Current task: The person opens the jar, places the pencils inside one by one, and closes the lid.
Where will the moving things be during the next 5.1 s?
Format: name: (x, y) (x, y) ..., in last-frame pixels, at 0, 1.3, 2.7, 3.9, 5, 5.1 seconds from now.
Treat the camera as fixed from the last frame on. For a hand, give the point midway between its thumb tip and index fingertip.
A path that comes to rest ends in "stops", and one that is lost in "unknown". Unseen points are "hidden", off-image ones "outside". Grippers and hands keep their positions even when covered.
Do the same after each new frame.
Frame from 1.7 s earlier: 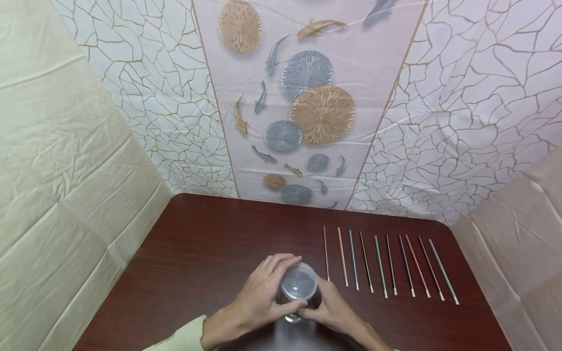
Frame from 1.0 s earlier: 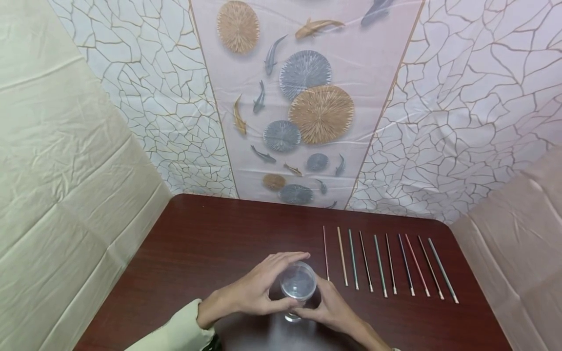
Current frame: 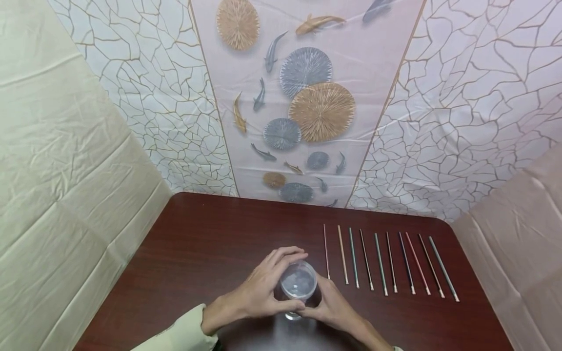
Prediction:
clear round jar lid: (299, 280) (299, 279) (299, 279) (298, 278) (258, 254) (256, 256)
left hand: (312, 277) (308, 278) (311, 278) (310, 277) (269, 250) (267, 253)

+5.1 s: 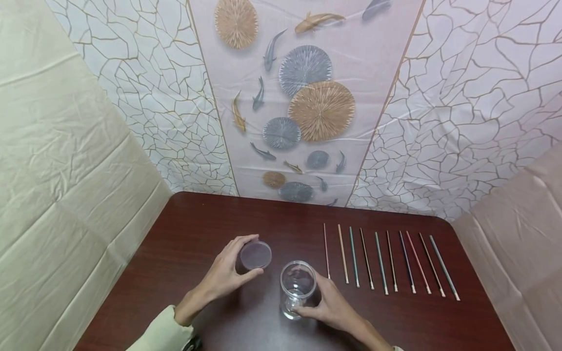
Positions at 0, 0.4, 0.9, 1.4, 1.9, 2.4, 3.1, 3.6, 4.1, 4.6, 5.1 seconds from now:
clear round jar lid: (256, 255) (255, 268) (255, 276) stops
left hand: (266, 253) (265, 263) (264, 270) (263, 274) (263, 269) (274, 253) (300, 274) (307, 278) stops
right hand: (298, 286) (298, 285) (297, 286) (297, 286) (297, 286) (297, 286) (297, 285) (299, 284) (308, 291) (333, 282) (334, 241)

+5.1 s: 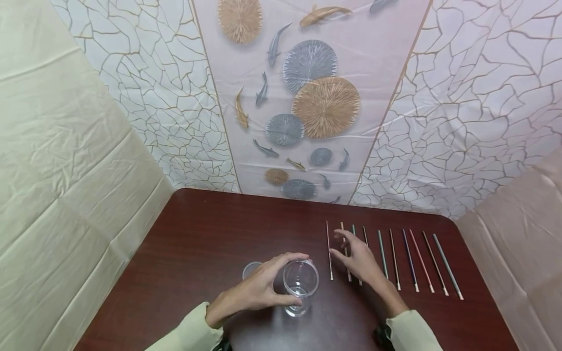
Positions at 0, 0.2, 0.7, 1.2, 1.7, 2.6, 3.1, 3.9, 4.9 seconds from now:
magenta pencil: (329, 250) (329, 250) (330, 250) (330, 249) (331, 243) (341, 222) (346, 215) (322, 248) (296, 280)
right hand: (337, 240) (334, 237) (333, 238) (333, 242) (337, 236) (348, 214) (354, 210) (328, 247) (322, 252)

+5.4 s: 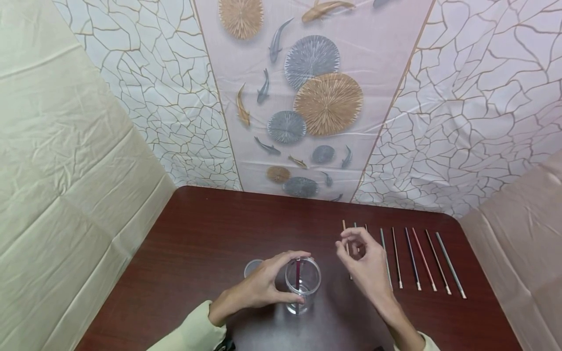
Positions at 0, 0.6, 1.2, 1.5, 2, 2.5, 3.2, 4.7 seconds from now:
right hand: (345, 241) (366, 232) (359, 239) (357, 242) (354, 246) stops

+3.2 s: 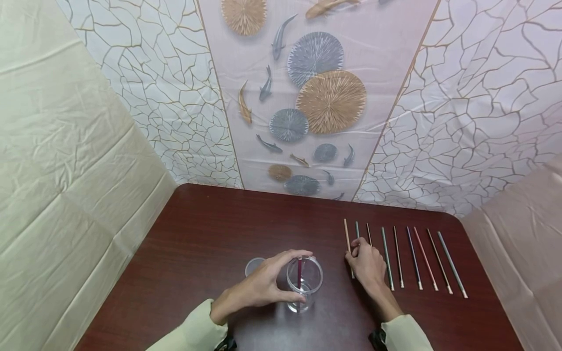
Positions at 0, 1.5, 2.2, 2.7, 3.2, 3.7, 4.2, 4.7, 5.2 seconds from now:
yellow pencil: (350, 249) (350, 244) (354, 232) (358, 223) (361, 217) (361, 216) (355, 219) (341, 228) (327, 235)
right hand: (354, 247) (356, 246) (359, 235) (362, 229) (366, 225) (366, 225) (358, 231) (342, 238) (331, 245)

